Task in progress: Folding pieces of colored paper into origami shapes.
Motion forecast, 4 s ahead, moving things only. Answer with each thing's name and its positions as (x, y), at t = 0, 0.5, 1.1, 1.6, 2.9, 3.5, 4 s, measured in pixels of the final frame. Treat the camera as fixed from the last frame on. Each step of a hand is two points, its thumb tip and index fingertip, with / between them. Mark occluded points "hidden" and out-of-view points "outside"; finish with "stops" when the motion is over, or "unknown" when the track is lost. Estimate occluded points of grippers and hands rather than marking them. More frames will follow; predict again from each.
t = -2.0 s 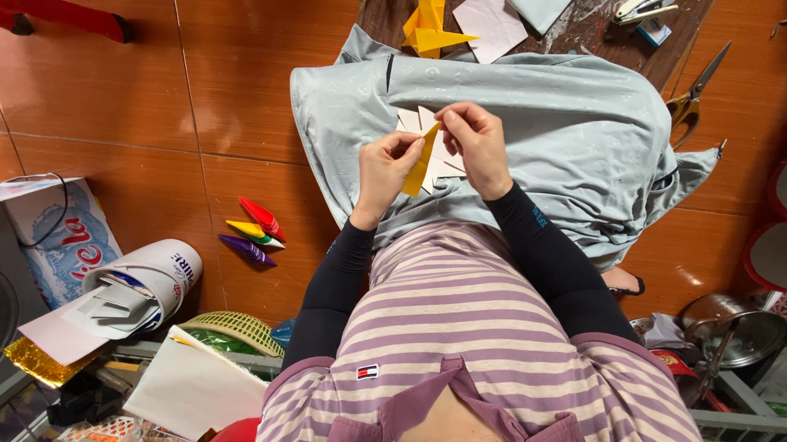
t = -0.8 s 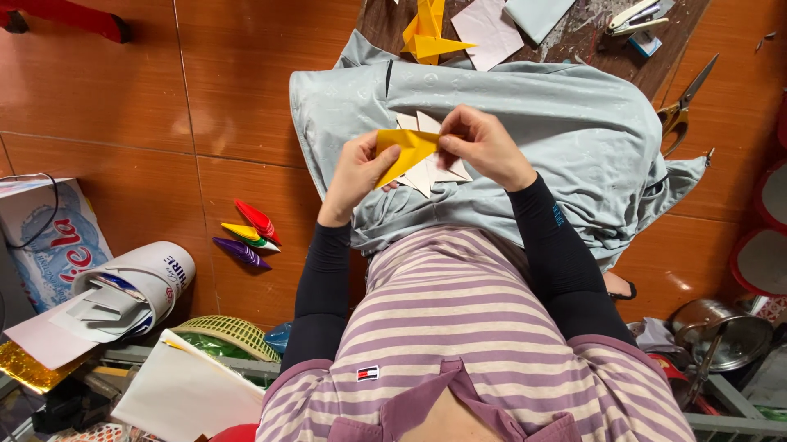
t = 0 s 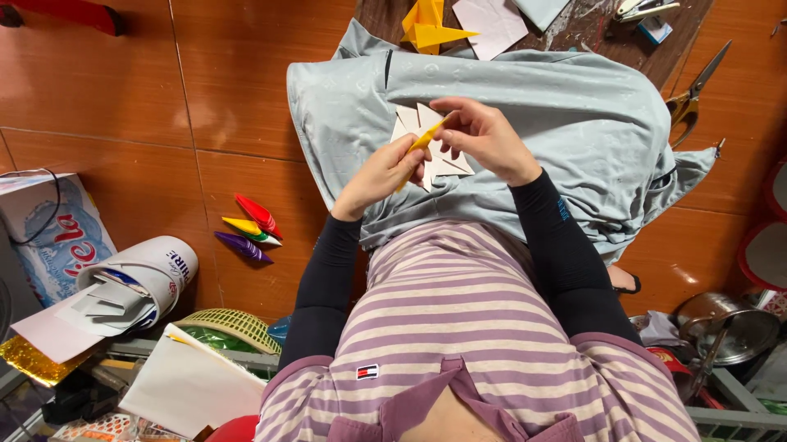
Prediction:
yellow origami paper: (424, 139) (427, 131) (427, 131) (419, 153) (428, 137) (404, 131) (410, 139)
left hand: (421, 151)/(427, 159) (422, 141)/(425, 155) (423, 138)/(426, 156) (419, 146)/(423, 162) (404, 128)/(403, 122) (376, 119)/(380, 118) (402, 131)/(409, 124)
right hand: (442, 134)/(432, 109) (432, 123)/(428, 124) (442, 109)/(437, 113) (429, 122)/(428, 125) (447, 134)/(454, 130) (459, 150)/(458, 141) (430, 135)/(434, 129)

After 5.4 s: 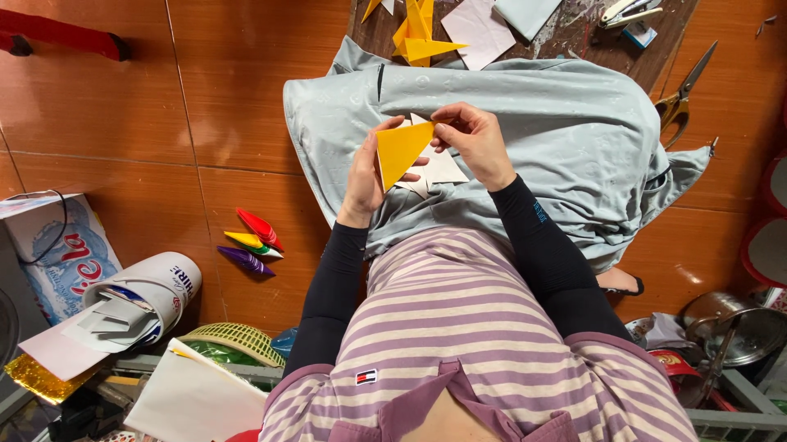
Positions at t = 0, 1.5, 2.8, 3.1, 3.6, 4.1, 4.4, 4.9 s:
yellow origami paper: (400, 150) (392, 164) (405, 161) (398, 155) (405, 145) (412, 136) (450, 6) outside
left hand: (368, 130)/(400, 118) (390, 158)/(400, 149) (423, 122)/(431, 138) (413, 118)/(419, 139) (410, 124)/(419, 139) (396, 148)/(397, 151) (383, 149)/(386, 150) (393, 143)/(399, 143)
right hand: (439, 125)/(434, 117) (431, 147)/(429, 143) (427, 104)/(421, 103) (423, 91)/(413, 95) (412, 115)/(412, 119) (430, 90)/(432, 97) outside (413, 128)/(423, 112)

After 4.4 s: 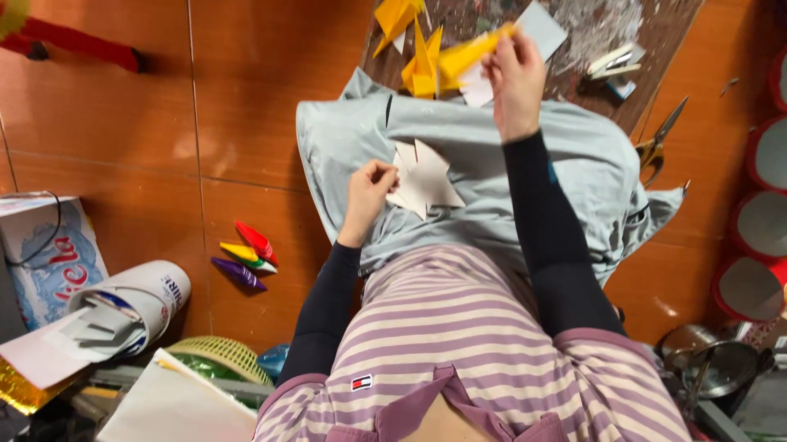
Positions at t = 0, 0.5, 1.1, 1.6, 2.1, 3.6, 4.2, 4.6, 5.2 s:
yellow origami paper: (467, 55) (448, 36) (426, 14) (426, 14) (426, 14) hidden hidden hidden hidden
yellow origami paper: hidden (434, 172) (433, 141) (408, 155) (396, 154) (391, 146) (399, 177) (401, 186) (405, 190)
left hand: (394, 173)/(397, 175) (404, 168)/(410, 169) (422, 173)/(429, 165) (392, 151)/(395, 146) (404, 152)/(402, 138) (384, 153)/(385, 146) (376, 167)/(386, 163) (404, 162)/(410, 163) (413, 166)/(414, 167)
right hand: (508, 40)/(502, 40) (421, 156)/(431, 143) (456, 130)/(459, 129) (429, 159)/(424, 145) (412, 171)/(434, 166) (425, 150)/(425, 146) (442, 153)/(434, 151) (440, 162)/(430, 161) (438, 164)/(429, 163)

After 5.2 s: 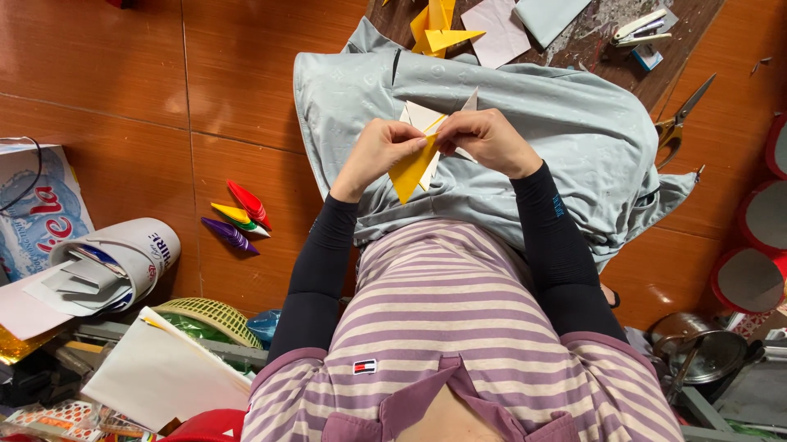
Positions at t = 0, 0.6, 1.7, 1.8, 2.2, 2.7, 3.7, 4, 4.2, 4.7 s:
yellow origami paper: (412, 167) (415, 163) (418, 162) (423, 154) (438, 127) (410, 136) (427, 120) (427, 127) (426, 129) (417, 139)
left hand: (423, 141)/(423, 142) (422, 136)/(425, 139) (421, 129)/(424, 130) (414, 134)/(416, 136) (393, 122)/(398, 119) (400, 139)/(405, 118) (427, 135)/(428, 143) (426, 134)/(426, 148) (424, 130)/(424, 150) (420, 126)/(426, 141)
right hand: (450, 140)/(441, 139) (455, 129)/(440, 119) (430, 123)/(430, 128) (438, 117)/(439, 123) (468, 97)/(469, 101) (444, 132)/(441, 127) (432, 120)/(428, 123) (436, 112)/(428, 116) (437, 111)/(429, 116) (426, 115)/(425, 124)

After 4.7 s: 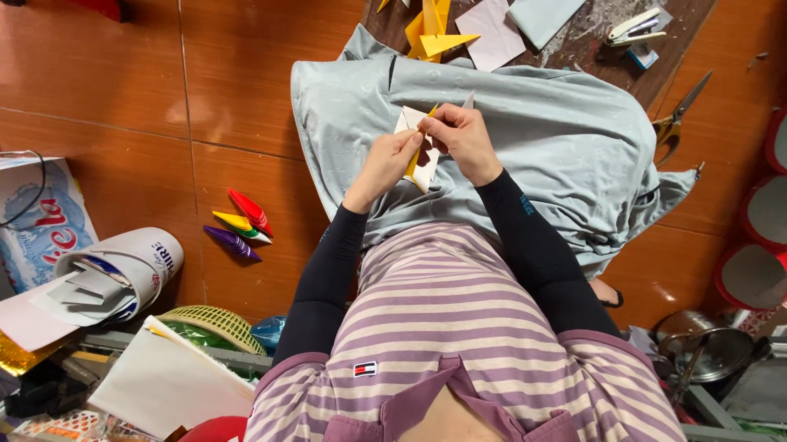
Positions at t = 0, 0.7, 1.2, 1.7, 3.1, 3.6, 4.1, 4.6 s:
yellow origami paper: (418, 145) (424, 11) stops
yellow origami paper: (467, 104) (467, 104) (455, 144) (419, 132) (411, 136) (418, 138) (486, 102) (470, 123)
yellow paper triangle: hidden hidden hidden hidden hidden (424, 156) (428, 184) (454, 166)
left hand: (420, 132)/(427, 147) (392, 142)/(406, 149) (429, 147)/(435, 142) (404, 124)/(409, 113) (393, 122)/(396, 123) (411, 138)/(404, 130) (424, 169)/(413, 166) (442, 141)/(461, 124)
right hand: (426, 121)/(425, 130) (477, 36)/(477, 39) (464, 141)/(472, 137) (430, 154)/(441, 150) (445, 145)/(439, 143) (444, 147)/(443, 151) (524, 82)/(519, 83) (502, 93)/(500, 98)

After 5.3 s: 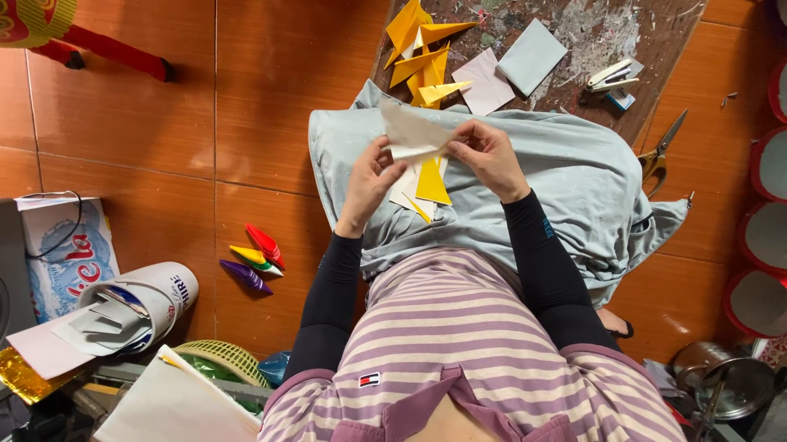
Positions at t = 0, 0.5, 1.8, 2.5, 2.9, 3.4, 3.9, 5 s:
yellow origami paper: (414, 133) (416, 176) (406, 159) (404, 161) (406, 172) (416, 187) (418, 189) (424, 188)
left hand: (403, 161)/(401, 140) (391, 166)/(398, 156) (398, 145)/(403, 140) (400, 147)/(401, 141) (401, 149)/(404, 145) (418, 159)/(421, 159) (418, 159)/(422, 158) (410, 170)/(419, 172)
right hand: (450, 147)/(449, 140) (454, 153)/(450, 150) (414, 180)/(411, 186) (410, 184)/(408, 192) (411, 182)/(410, 182) (422, 152)/(420, 150) (426, 150)/(425, 151) (429, 148)/(428, 152)

